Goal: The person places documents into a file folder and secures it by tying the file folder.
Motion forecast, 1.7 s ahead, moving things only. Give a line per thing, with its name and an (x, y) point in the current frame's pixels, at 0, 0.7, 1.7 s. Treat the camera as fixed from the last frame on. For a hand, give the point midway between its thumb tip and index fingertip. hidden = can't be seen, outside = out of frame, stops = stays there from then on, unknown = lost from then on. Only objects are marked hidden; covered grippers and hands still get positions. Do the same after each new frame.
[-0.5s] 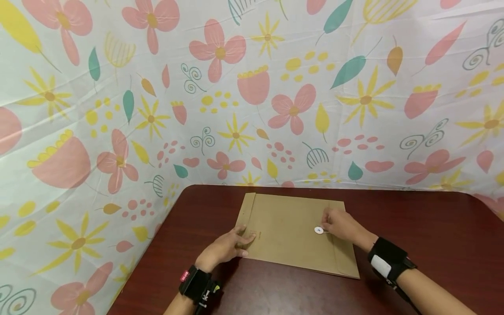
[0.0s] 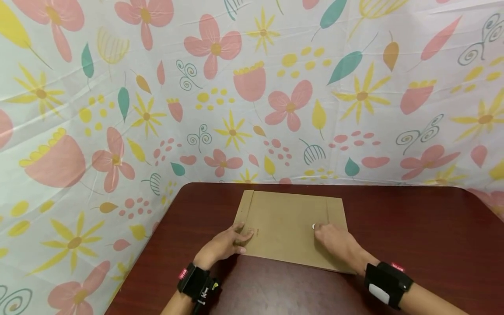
white closure string of the file folder: (317, 229) (303, 227) (324, 230)
right hand: (331, 233) (319, 232) (334, 229)

